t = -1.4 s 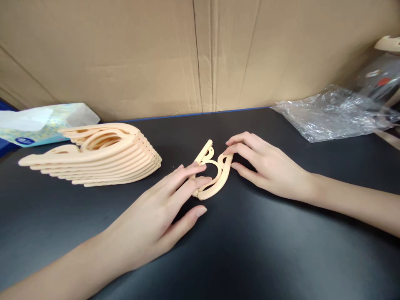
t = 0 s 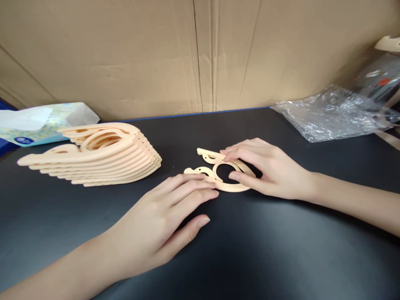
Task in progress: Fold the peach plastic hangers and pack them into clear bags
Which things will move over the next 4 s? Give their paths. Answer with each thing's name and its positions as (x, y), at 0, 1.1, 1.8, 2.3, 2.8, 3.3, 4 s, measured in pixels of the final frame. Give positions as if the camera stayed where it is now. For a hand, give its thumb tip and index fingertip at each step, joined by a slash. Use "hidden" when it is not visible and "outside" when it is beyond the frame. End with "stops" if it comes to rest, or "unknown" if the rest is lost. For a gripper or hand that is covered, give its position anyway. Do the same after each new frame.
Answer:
peach folding plastic hanger: (224, 172) (225, 173) (215, 182) (217, 183) (217, 184) (213, 192) (190, 182)
left hand: (204, 216)/(219, 197) (196, 203)/(216, 187) (199, 200)/(203, 167) (200, 207)/(206, 169) (203, 206)/(205, 169) (212, 212)/(209, 168) (183, 201)/(203, 150)
right hand: (231, 175)/(225, 166) (229, 190)/(221, 163) (230, 174)/(228, 147) (230, 172)/(239, 187) (231, 175)/(240, 189) (229, 187)/(236, 200) (254, 149)/(234, 185)

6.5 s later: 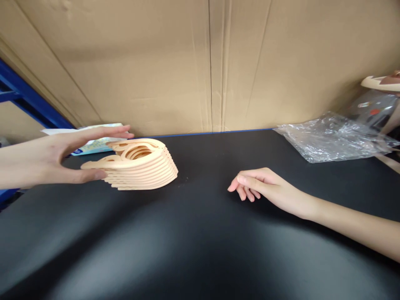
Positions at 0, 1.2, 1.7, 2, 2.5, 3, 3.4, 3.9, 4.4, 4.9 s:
clear plastic bag: (328, 139) (328, 139) (328, 139) (328, 139) (328, 139) (328, 139) (328, 139) (331, 135) (332, 137) (302, 140)
left hand: (116, 161)/(123, 131) (148, 160)/(148, 114) (213, 211)/(219, 182) (217, 206)/(219, 180) (214, 209)/(218, 181) stops
right hand: (235, 177)/(232, 195) (235, 178)/(231, 195) (236, 178)/(232, 194) (234, 181)/(230, 195) (231, 187)/(228, 197) (232, 184)/(229, 194) (238, 175)/(234, 174) (293, 147)/(306, 145) (321, 142)/(316, 143) (265, 155)/(262, 159)

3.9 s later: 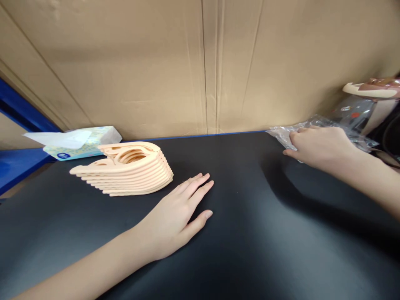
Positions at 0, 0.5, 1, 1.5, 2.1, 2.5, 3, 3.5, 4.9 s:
clear plastic bag: (319, 137) (319, 139) (293, 143) (262, 183) (269, 196) (273, 206) (273, 211) (263, 206) (253, 205)
left hand: (209, 212)/(213, 185) (208, 212)/(214, 185) (208, 211)/(214, 186) (204, 204)/(208, 172) (204, 204)/(207, 175) (200, 202)/(207, 175) (200, 204)/(209, 178) (214, 220)/(219, 189) (212, 234)/(206, 175)
right hand: (284, 149)/(297, 146) (310, 143)/(305, 144) (258, 157)/(256, 161) (242, 267)/(235, 255) (236, 292)/(236, 278) outside/(247, 288) outside/(241, 287) (233, 284)/(236, 278) (250, 184)/(251, 194)

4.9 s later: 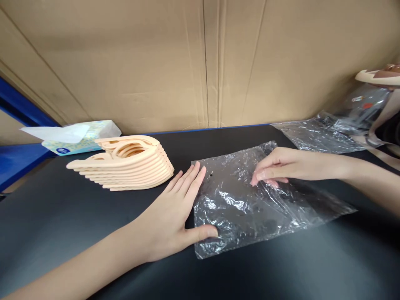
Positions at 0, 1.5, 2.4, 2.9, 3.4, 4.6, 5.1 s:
peach folding plastic hanger: (121, 151) (121, 151) (121, 151) (121, 151) (121, 151) (120, 134) (229, 201)
clear plastic bag: (256, 200) (245, 206) (241, 199) (240, 201) (249, 202) stops
left hand: (214, 228)/(207, 170) (215, 226)/(207, 169) (213, 224)/(207, 170) (212, 227)/(212, 168) (114, 145)/(112, 121) (130, 167)/(99, 107) (226, 221)/(210, 177)
right hand: (253, 178)/(254, 189) (248, 245)/(216, 185) (280, 214)/(253, 175) (275, 207)/(252, 180) (277, 154)/(272, 156) (282, 153)/(275, 162) (261, 197)/(262, 207)

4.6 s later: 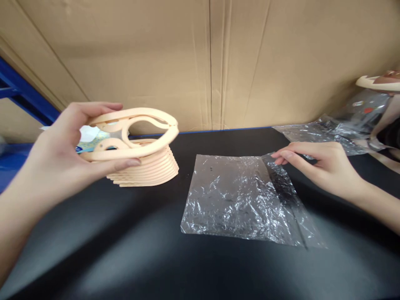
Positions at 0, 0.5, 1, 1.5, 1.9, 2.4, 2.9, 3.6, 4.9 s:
peach folding plastic hanger: (134, 133) (230, 197) (235, 198) (237, 193) (239, 197) (244, 202) (247, 201) (308, 162) (263, 174)
clear plastic bag: (242, 199) (242, 199) (242, 199) (242, 199) (242, 199) (242, 199) (242, 199) (247, 198) (252, 203)
left hand: (142, 163)/(115, 109) (227, 216)/(214, 174) (231, 225)/(218, 175) (223, 212)/(215, 170) (222, 213)/(218, 174) (229, 222)/(222, 179) (233, 222)/(222, 176) (195, 195)/(215, 173) (213, 212)/(214, 175)
right hand: (281, 154)/(275, 163) (260, 193)/(262, 204) (259, 202)/(269, 211) (263, 195)/(265, 205) (264, 198)/(271, 209) (253, 236)/(245, 185) (249, 219)/(241, 183) (305, 173)/(296, 151) (267, 188)/(266, 163)

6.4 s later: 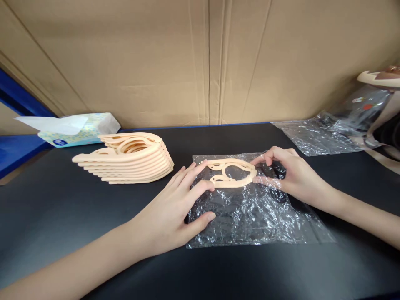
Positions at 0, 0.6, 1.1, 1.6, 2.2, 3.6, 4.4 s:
peach folding plastic hanger: (231, 172) (229, 171) (225, 171) (222, 171) stops
left hand: (209, 210)/(215, 192) (209, 210)/(214, 190) (210, 210)/(214, 191) (210, 211)/(214, 192) (210, 211)/(216, 191) (111, 154)/(114, 124) (115, 164)/(116, 135)
right hand: (253, 176)/(273, 169) (256, 174)/(272, 170) (258, 175)/(273, 172) (256, 179)/(271, 175) (257, 177)/(272, 175) (273, 160)/(270, 155) (269, 162)/(267, 157)

